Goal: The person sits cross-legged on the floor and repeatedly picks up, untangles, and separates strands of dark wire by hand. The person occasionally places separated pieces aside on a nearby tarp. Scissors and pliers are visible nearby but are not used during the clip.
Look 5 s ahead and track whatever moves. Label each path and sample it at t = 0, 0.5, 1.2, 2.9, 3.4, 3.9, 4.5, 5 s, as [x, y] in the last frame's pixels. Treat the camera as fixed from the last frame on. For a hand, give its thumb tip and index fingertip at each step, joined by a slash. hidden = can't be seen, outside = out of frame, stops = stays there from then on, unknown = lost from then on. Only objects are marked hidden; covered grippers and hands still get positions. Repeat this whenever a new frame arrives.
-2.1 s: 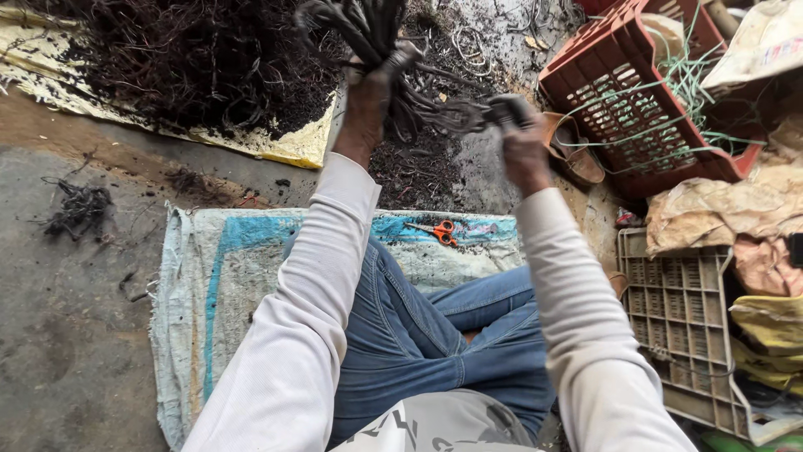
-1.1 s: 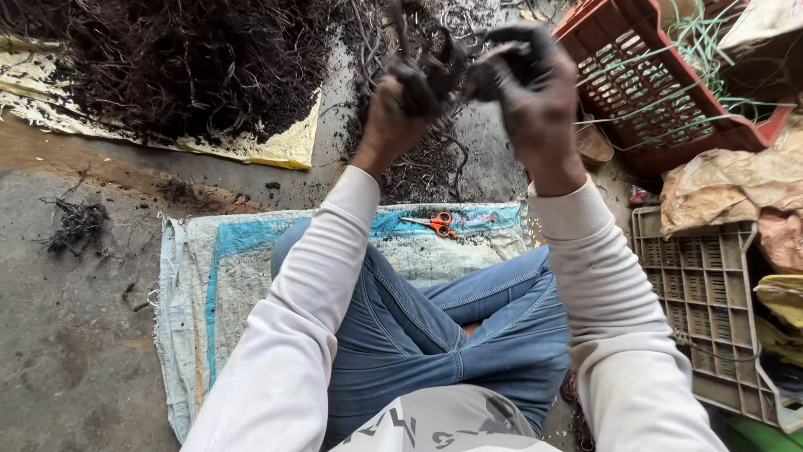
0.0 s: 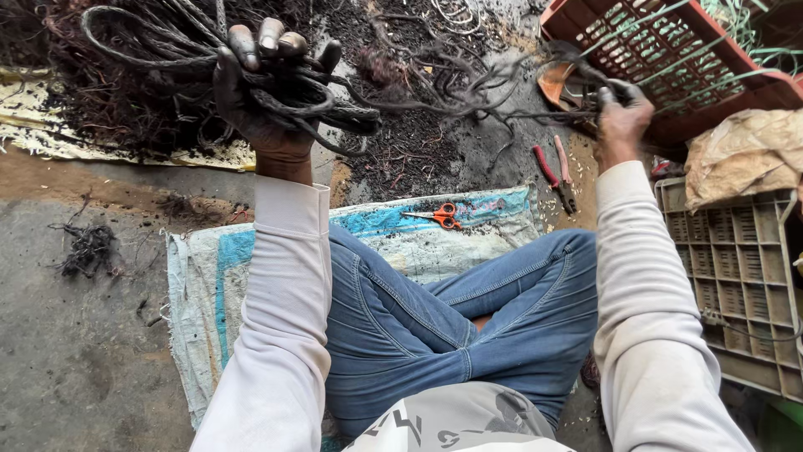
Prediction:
bundle of dark wire: [286, 82] [290, 91] [308, 81] [471, 30] outside [362, 39] [359, 73] [354, 97]
left hand: [221, 49]/[252, 68] [233, 50]/[261, 65] [329, 66]/[318, 55] unknown
right hand: [606, 91]/[607, 83] [493, 127]/[501, 100] [546, 83]/[538, 81] [489, 36]/[492, 21] unknown

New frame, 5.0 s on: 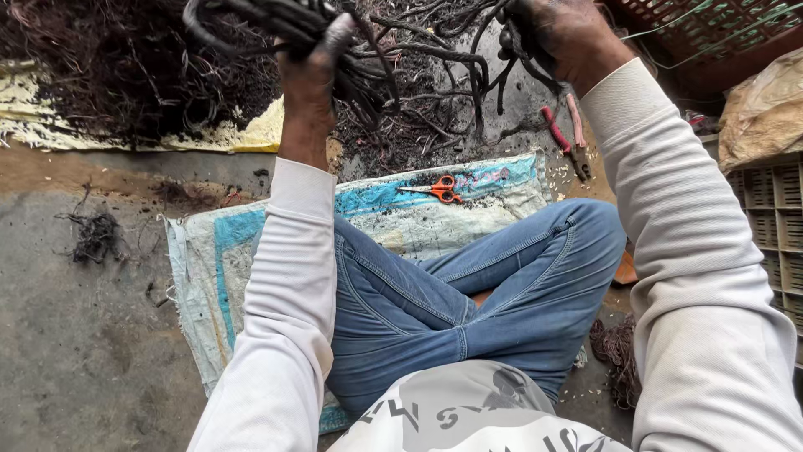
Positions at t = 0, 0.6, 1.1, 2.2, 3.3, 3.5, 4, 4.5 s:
bundle of dark wire: [339, 48] [393, 68] [393, 84] [392, 93] [368, 104] [363, 107] [342, 107] [328, 104]
left hand: [349, 28]/[334, 21] [424, 90]/[412, 53] [406, 71]/[395, 60] [372, 63]/[350, 59] [325, 75]/[305, 75] [308, 82]/[293, 81] [271, 84]/[267, 91] [249, 84]/[255, 93]
right hand: outside/[509, 8] [406, 72]/[391, 44] unknown

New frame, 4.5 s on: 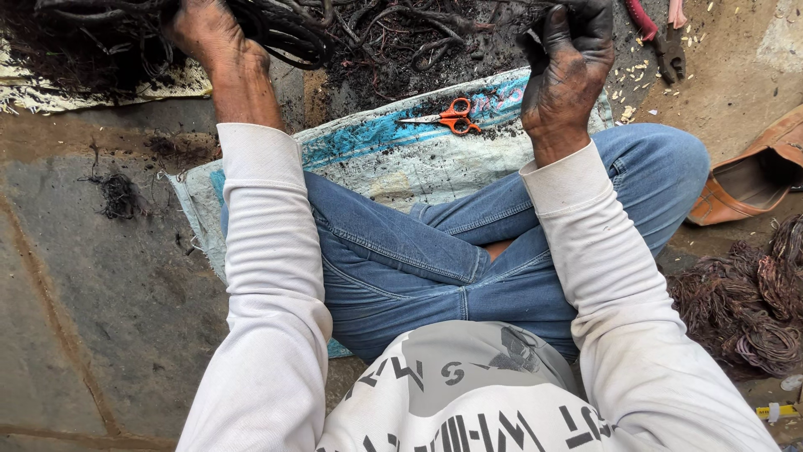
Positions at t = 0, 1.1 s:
bundle of dark wire: [282, 23] [412, 40]
left hand: outside/[212, 1] [418, 54]/[414, 28]
right hand: [558, 13]/[566, 5] [499, 35]/[495, 32]

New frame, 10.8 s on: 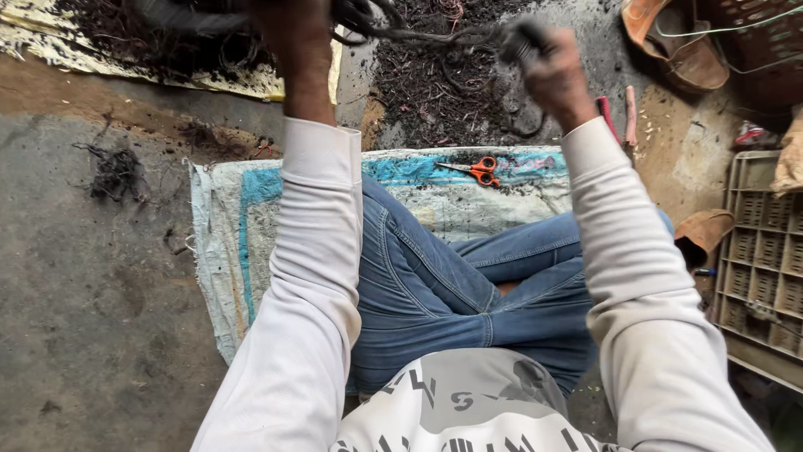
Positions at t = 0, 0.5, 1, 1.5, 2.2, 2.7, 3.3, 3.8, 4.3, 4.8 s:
bundle of dark wire: [351, 18] [447, 19] [436, 31] [414, 37] [429, 48] [431, 54] [434, 60] [436, 64] [438, 68] [438, 71]
right hand: [505, 41]/[500, 39] outside unknown

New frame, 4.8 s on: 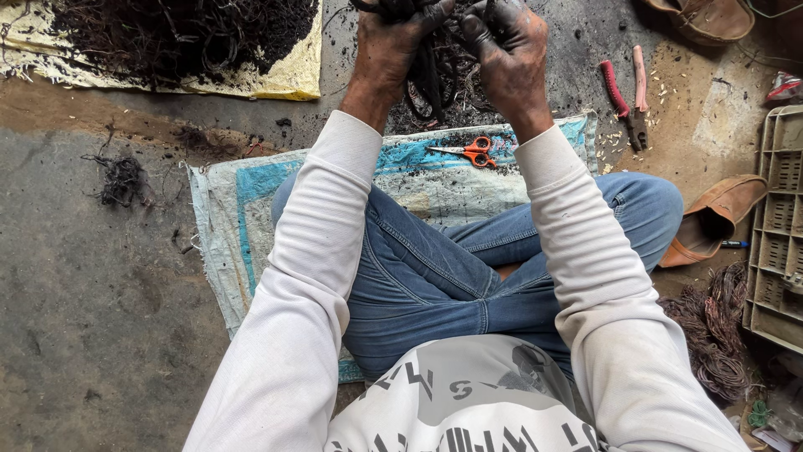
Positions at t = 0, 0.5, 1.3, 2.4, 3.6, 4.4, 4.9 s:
bundle of dark wire: [427, 43] [433, 43] [433, 49] [432, 61] [438, 63] [433, 70] [420, 72]
left hand: [445, 16]/[433, 7] [443, 15]/[433, 5] [437, 23]/[429, 11] [423, 23]/[414, 12] [435, 34]/[429, 29] [427, 38]/[404, 17] [408, 33]/[387, 17]
right hand: [465, 17]/[463, 23] [475, 9]/[465, 16] [486, 22]/[468, 18] [478, 36]/[482, 25] [486, 43]/[481, 37] [479, 52]/[475, 39] [492, 61]/[483, 54]

